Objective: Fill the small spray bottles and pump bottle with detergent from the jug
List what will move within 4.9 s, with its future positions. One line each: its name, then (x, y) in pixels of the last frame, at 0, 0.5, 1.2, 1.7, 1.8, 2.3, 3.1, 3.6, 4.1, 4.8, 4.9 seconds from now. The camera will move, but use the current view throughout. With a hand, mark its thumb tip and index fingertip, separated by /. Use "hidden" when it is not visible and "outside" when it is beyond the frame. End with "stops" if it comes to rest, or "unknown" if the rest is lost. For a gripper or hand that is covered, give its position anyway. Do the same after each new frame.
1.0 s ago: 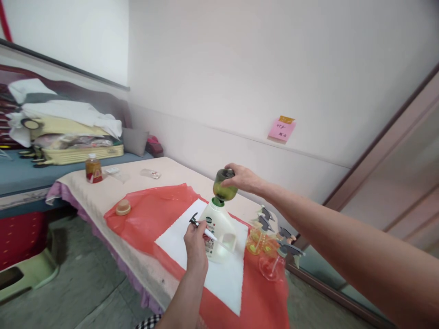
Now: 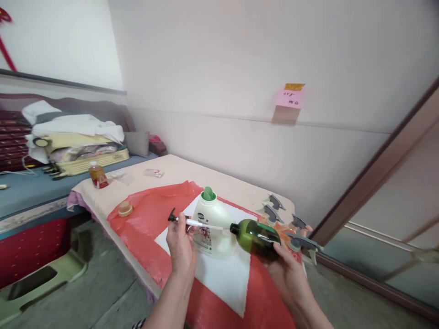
green pump bottle: (257, 239) (244, 249) (239, 258) (238, 262) (235, 260) (186, 236) (155, 219) stops
black pump head with tube: (178, 219) (216, 227) (216, 224) (214, 225) (210, 224) (158, 214) (152, 203) stops
pink spray bottle: (292, 251) (292, 251) (292, 251) (292, 251) (292, 251) (292, 251) (292, 251) (292, 251) (288, 257) (252, 261) (251, 254)
grey spray head with pink collar: (304, 243) (304, 243) (304, 243) (304, 243) (304, 243) (304, 243) (304, 243) (304, 243) (301, 240) (262, 232) (245, 223)
left hand: (183, 213)/(184, 216) (224, 231)/(221, 226) (223, 230)/(221, 226) (220, 230)/(219, 227) (217, 229)/(217, 226) (166, 213)/(166, 212) (164, 202)/(147, 195) (250, 245)/(248, 245) (252, 247)/(250, 248) (268, 272)/(258, 241) (269, 265)/(253, 235)
right hand: (274, 240)/(269, 226) (266, 257)/(261, 234) (255, 260)/(239, 256) (258, 253)/(232, 264) (255, 260)/(235, 258) (252, 255)/(235, 253) (262, 257)/(250, 258) (280, 254)/(273, 256) (281, 247)/(284, 236) (286, 257)/(276, 250) (283, 248)/(271, 247)

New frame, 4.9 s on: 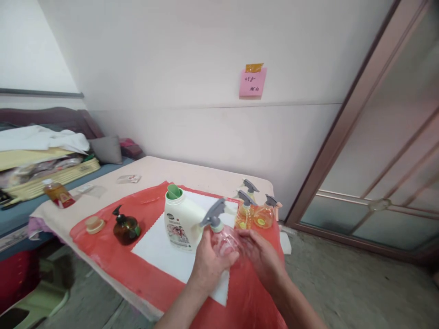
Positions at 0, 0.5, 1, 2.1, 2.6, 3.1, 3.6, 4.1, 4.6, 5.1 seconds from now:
pink spray bottle: (227, 243) (215, 253) (208, 254) (207, 252) (207, 249) (213, 249) (209, 204) (194, 180) (183, 173) (202, 191)
grey spray head with pink collar: (213, 215) (178, 219) (170, 220) (168, 220) (164, 221) (145, 219) (119, 221) (119, 220) (121, 219) (124, 218)
left hand: (235, 252)/(221, 226) (189, 224)/(199, 221) (181, 222)/(193, 220) (181, 222)/(190, 221) (176, 220)/(183, 225) (158, 217)/(167, 223) (132, 214)/(141, 219) (131, 213)/(141, 218) (132, 212)/(142, 217) (135, 212)/(145, 216)
right hand: (249, 232)/(239, 233) (230, 239)/(213, 243) (225, 250)/(213, 238) (224, 251)/(211, 239) (226, 243)/(206, 242) (225, 244)/(216, 237) (216, 205)/(216, 194) (183, 181)/(194, 157) (167, 176)/(179, 151) (196, 194)/(210, 177)

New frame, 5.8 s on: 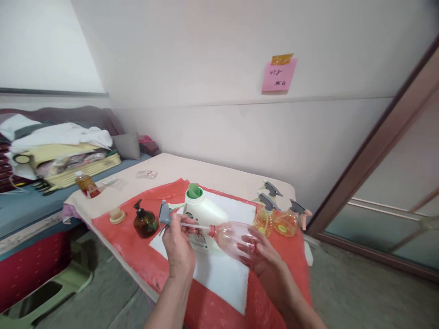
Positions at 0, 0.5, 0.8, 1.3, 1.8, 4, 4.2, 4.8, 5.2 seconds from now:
pink spray bottle: (236, 240) (235, 250) (234, 257) (228, 254) (228, 259) hidden hidden hidden (177, 191)
grey spray head with pink collar: (165, 215) (187, 228) (190, 235) (183, 235) (181, 233) (174, 177) stops
ribbed yellow spray bottle: (263, 222) (263, 222) (263, 222) (263, 222) (263, 222) (263, 222) (263, 222) (263, 224) (243, 249)
grey spray head with pale collar: (267, 202) (267, 202) (267, 202) (267, 202) (267, 202) (267, 202) (267, 202) (266, 201) (218, 228)
left hand: (176, 215)/(185, 219) (207, 233)/(216, 226) (212, 235)/(219, 235) (202, 236)/(211, 234) (203, 238)/(212, 234) (168, 188)/(162, 189) (181, 216)/(163, 208) (285, 211)/(273, 205) (255, 238)/(242, 226)
right hand: (257, 242)/(249, 229) (264, 256)/(251, 234) (259, 247)/(239, 242) (256, 263)/(241, 236) (257, 259)/(233, 246) (269, 237)/(256, 241) (283, 238)/(268, 242) (299, 238)/(283, 241) (290, 240)/(262, 241)

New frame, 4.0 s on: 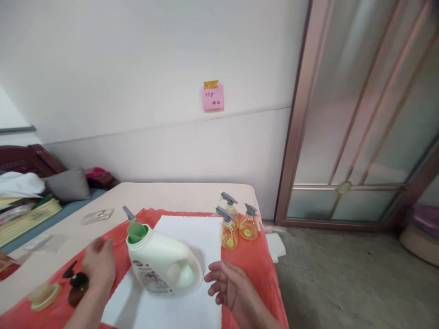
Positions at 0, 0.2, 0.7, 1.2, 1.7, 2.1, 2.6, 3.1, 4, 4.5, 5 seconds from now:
ribbed yellow spray bottle: (229, 235) (229, 235) (232, 236) (210, 279) (189, 289) (192, 292) (196, 284) (209, 256) (161, 212) (149, 208) (198, 238)
grey spray head with pale collar: (225, 214) (225, 214) (224, 214) (161, 276) (121, 278) (126, 276) (123, 278) (59, 302) (47, 305) (51, 302) (62, 297)
left hand: (112, 236)/(104, 239) (110, 279)/(83, 278) (239, 221)/(231, 216) (195, 276)/(190, 261) (139, 278)/(153, 267) (142, 277)/(156, 269) (140, 275)/(153, 266) (61, 293)/(90, 279) (47, 294)/(78, 282) (52, 292)/(81, 280) (65, 287)/(91, 275)
right hand: (221, 260)/(213, 267) (237, 253)/(226, 263) (253, 245)/(242, 253) (238, 257)/(217, 267) (199, 304)/(201, 262) (209, 291)/(199, 266) (211, 311)/(209, 261) (220, 262)/(213, 247) (136, 221)/(152, 187) (116, 218)/(133, 185) (200, 236)/(200, 227)

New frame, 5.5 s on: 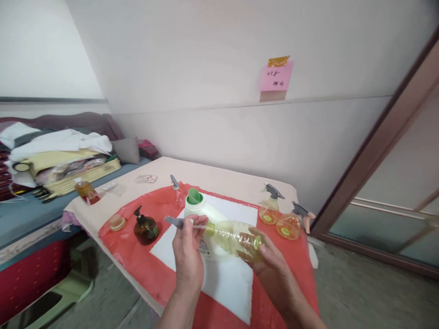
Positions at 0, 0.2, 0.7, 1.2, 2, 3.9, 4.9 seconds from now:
ribbed yellow spray bottle: (237, 240) (241, 248) (250, 255) (237, 258) (239, 257) (172, 210) (172, 210)
grey spray head with pale collar: (176, 222) (198, 224) (212, 230) (201, 228) (198, 231) (163, 192) (163, 192)
orange spray bottle: (289, 227) (289, 227) (289, 227) (289, 227) (289, 227) (289, 227) (286, 254)
left hand: (188, 219)/(197, 217) (206, 226)/(214, 221) (219, 233)/(224, 229) (209, 229)/(215, 229) (210, 230)/(216, 227) (173, 211)/(155, 208) (267, 269)/(261, 250)
right hand: (259, 242)/(251, 227) (265, 254)/(255, 235) (277, 255)/(260, 248) (258, 255)/(241, 250) (262, 263)/(242, 251) (280, 239)/(263, 237) (298, 232)/(299, 237)

